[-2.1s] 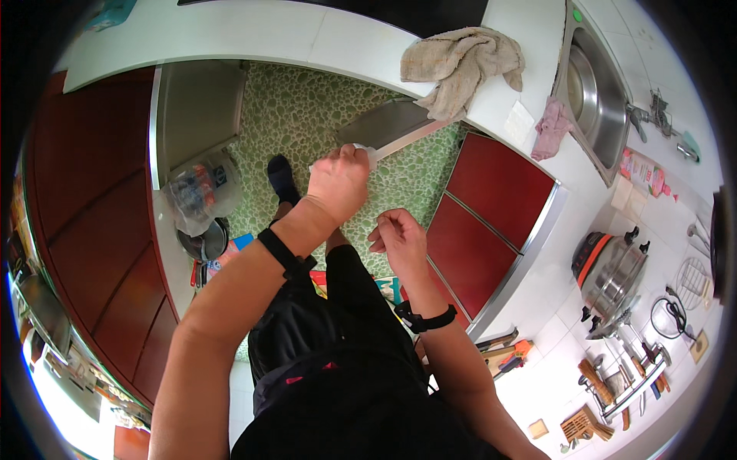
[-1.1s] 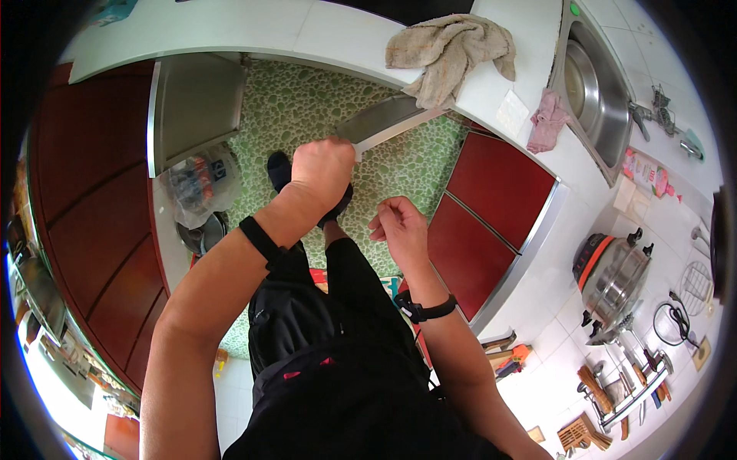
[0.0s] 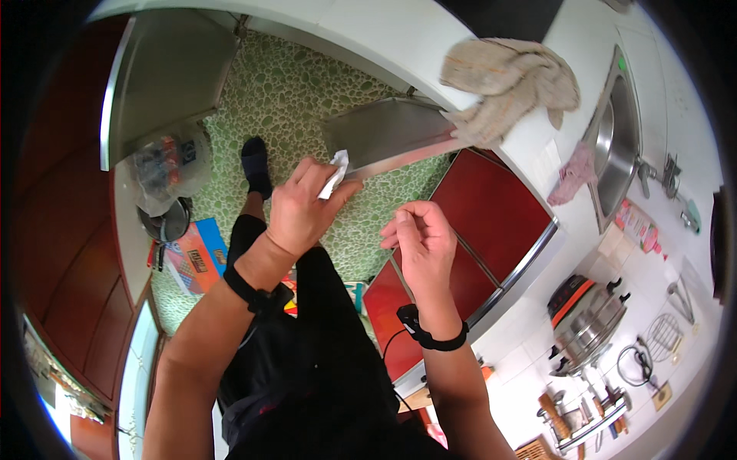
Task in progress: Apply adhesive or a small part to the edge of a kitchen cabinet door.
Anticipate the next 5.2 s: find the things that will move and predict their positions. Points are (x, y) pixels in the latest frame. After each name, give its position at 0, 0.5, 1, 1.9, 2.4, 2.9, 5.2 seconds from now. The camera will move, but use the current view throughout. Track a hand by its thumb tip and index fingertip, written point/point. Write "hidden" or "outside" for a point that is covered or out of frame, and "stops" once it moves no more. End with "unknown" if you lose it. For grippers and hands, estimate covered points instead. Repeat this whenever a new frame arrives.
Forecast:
white paper tissue: (335, 174) (332, 201) (337, 202) (335, 193) (336, 194) (336, 192) (340, 228)
red cabinet door with metal backing: (389, 136) (377, 129) (367, 124) (363, 130) (362, 128) (361, 129) (374, 128)
left hand: (350, 189)/(336, 175) (342, 208)/(335, 199) (362, 211)/(347, 172) (362, 207)/(353, 174) (363, 208)/(355, 175) (363, 207)/(356, 174) (348, 182)/(366, 182)
right hand: (399, 212)/(397, 211) (377, 165)/(379, 157) (367, 169)/(367, 165) (364, 176)/(362, 171) (365, 179)/(365, 173) (370, 184)/(366, 176) (373, 191)/(365, 174)

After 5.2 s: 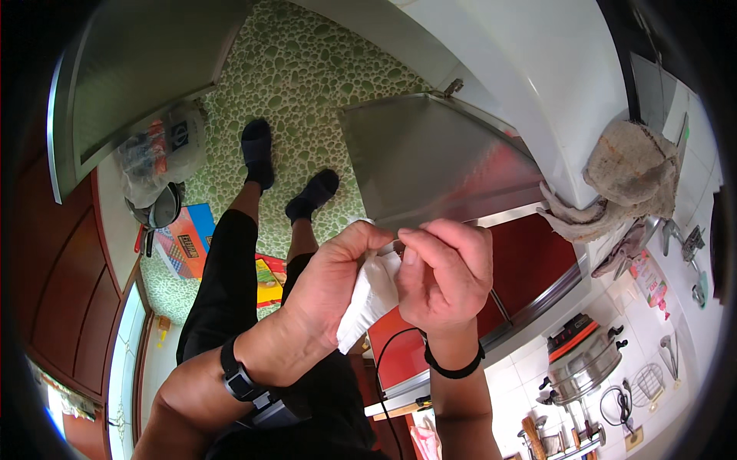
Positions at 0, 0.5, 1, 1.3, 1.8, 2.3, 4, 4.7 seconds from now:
white paper tissue: (368, 297) (366, 295) (356, 292) (353, 275) (364, 282) (361, 283) (306, 250) (305, 249)
red cabinet door with metal backing: (428, 163) (429, 165) (429, 165) (429, 165) (428, 161) (424, 159) (461, 86) (468, 76)
left hand: (383, 235)/(408, 239) (379, 233)/(399, 239) (353, 250)/(377, 251) (359, 220)/(388, 226) (382, 224)/(401, 244) (378, 228)/(408, 235) (299, 234)/(298, 223) (306, 224)/(305, 227)
right hand: (414, 250)/(410, 233) (415, 249)/(411, 234) (421, 248)/(419, 233) (422, 246)/(418, 231) (423, 245)/(419, 230) (421, 240)/(416, 224) (437, 83)/(429, 81) (377, 42)/(386, 25)

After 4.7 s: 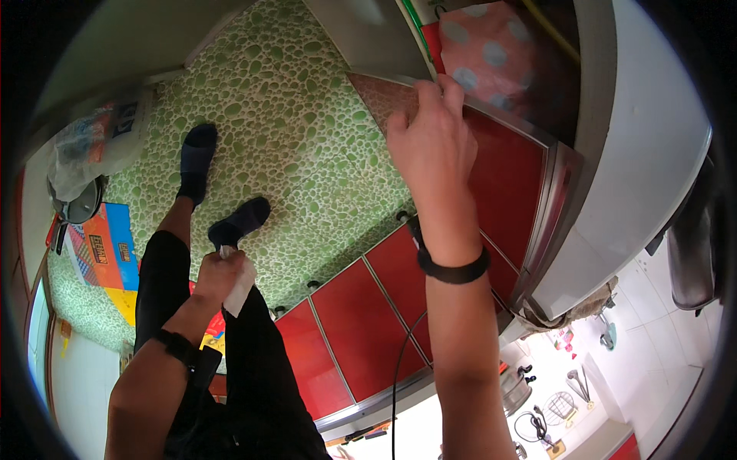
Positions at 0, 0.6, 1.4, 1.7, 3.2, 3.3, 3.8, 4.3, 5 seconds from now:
white paper tissue: (238, 287) (318, 191) (335, 201) (317, 203) hidden hidden hidden (300, 190) (329, 157)
red cabinet door with metal backing: (478, 178) (482, 166) (489, 198) (484, 210) (474, 161) (476, 159) (473, 160) (435, 200) (377, 260)
left hand: (242, 261)/(240, 263) (322, 193)/(310, 198) (328, 203)/(317, 189) (312, 207)/(300, 195) (303, 244)/(303, 241) (302, 244)/(302, 242) (300, 242)/(301, 240) (280, 189)/(270, 182) (312, 160)/(297, 139)
right hand: (407, 109)/(422, 94) (393, 104)/(415, 94) (390, 87)/(396, 83) (387, 81)/(396, 79) (364, 74)/(373, 71) (363, 72)/(375, 70) (357, 74)/(367, 74) (308, 135)/(313, 125) (297, 226)/(309, 211)

